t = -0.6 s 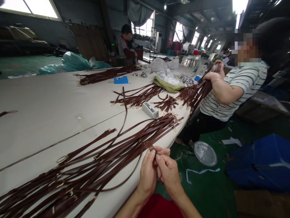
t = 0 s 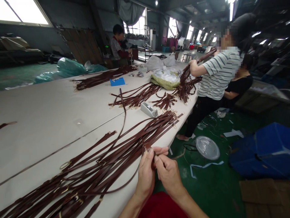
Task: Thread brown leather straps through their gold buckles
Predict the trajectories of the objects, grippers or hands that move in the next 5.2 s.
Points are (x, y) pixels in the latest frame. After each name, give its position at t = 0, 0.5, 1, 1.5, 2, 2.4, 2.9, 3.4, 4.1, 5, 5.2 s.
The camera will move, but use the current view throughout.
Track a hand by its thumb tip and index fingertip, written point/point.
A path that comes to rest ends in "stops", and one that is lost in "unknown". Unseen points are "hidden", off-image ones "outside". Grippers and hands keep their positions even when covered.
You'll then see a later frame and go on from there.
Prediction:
brown leather strap with gold buckle: (153, 159) (152, 161) (152, 160) (150, 160) (153, 160) (149, 164) (155, 176) (164, 214) (170, 217) (165, 205) (167, 205)
left hand: (153, 150)/(159, 149) (151, 151)/(158, 153) (153, 156)/(161, 155) (152, 158)/(162, 158) (150, 160)/(160, 153) (148, 163)/(157, 156) (148, 176)/(153, 172) (160, 215)/outside (166, 216)/outside (167, 201)/(162, 213) (168, 202)/(164, 210)
right hand: (155, 156)/(156, 170) (154, 159)/(155, 175) (155, 162)/(158, 177) (156, 166)/(148, 162) (155, 163)/(156, 177) (152, 167)/(152, 180) (160, 178)/(169, 189) (168, 215)/outside outside (170, 212)/(178, 216) (168, 209)/(175, 217)

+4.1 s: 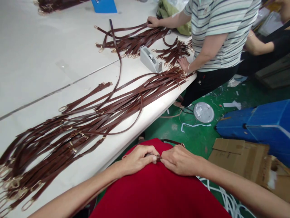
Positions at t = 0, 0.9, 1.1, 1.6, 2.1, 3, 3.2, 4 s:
brown leather strap with gold buckle: (159, 157) (157, 150) (158, 150) (155, 146) (157, 143) (154, 106) (155, 110) (159, 115)
left hand: (157, 158)/(157, 162) (158, 149)/(153, 154) (159, 149)/(155, 153) (156, 143)/(157, 147) (163, 139)/(159, 140) (157, 108)/(165, 110) (159, 112)/(169, 111) (165, 118)/(172, 118)
right hand: (162, 160)/(167, 166) (160, 155)/(166, 157) (158, 153)/(163, 158) (158, 147)/(162, 155) (160, 143)/(164, 152) (159, 117)/(152, 114) (160, 120)/(154, 113) (163, 124)/(154, 123)

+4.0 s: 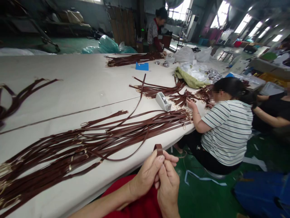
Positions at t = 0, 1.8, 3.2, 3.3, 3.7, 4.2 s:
brown leather strap with gold buckle: (159, 151) (150, 153) (143, 150) (144, 150) (140, 145) (136, 146)
left hand: (164, 156)/(171, 158) (152, 156)/(160, 163) (145, 150)/(157, 158) (145, 149)/(159, 157) (143, 146)/(151, 145) unknown
right hand: (161, 162)/(155, 158) (151, 165)/(150, 154) (145, 164)/(142, 159) (145, 165)/(145, 159) (141, 153)/(138, 158) (135, 151)/(134, 157)

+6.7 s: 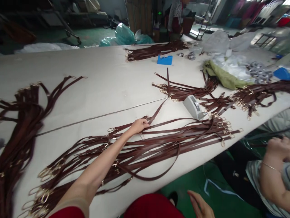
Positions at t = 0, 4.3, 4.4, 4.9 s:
long brown leather strap: (149, 122) (228, 203) (230, 208) outside
short brown strap with gold buckle: (126, 126) (230, 153) (257, 175) outside
left hand: (150, 125)/(147, 127) (209, 138)/(204, 137) (222, 149)/(219, 150) (282, 217)/(262, 196)

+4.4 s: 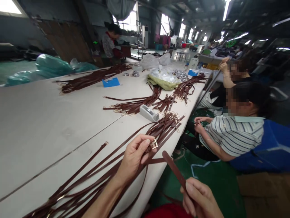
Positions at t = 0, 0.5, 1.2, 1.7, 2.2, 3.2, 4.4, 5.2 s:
long brown leather strap: (180, 177) (195, 185) (197, 174) (181, 171) (193, 159) (201, 159) (193, 174) (188, 181)
short brown strap with gold buckle: (152, 146) (182, 161) (182, 174) (186, 179) (184, 173) (190, 172) (184, 184) (177, 185)
left hand: (150, 140)/(153, 141) (183, 161)/(183, 154) (178, 166)/(179, 157) (186, 175)/(187, 167) (191, 175)/(188, 170) (192, 169)/(190, 166) (194, 189)/(188, 184) (182, 189)/(179, 180)
right hand: (187, 182)/(181, 195) (204, 190)/(198, 205) (216, 181)/(219, 196) (201, 171)/(200, 183) (193, 165)/(189, 172) (199, 158)/(196, 164) (197, 176)/(190, 173) (195, 181)/(203, 191)

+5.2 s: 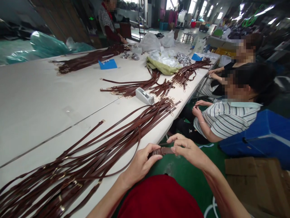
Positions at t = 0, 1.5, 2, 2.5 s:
long brown leather strap: (166, 150) hidden hidden (204, 156)
short brown strap with gold buckle: (156, 153) hidden hidden (197, 153)

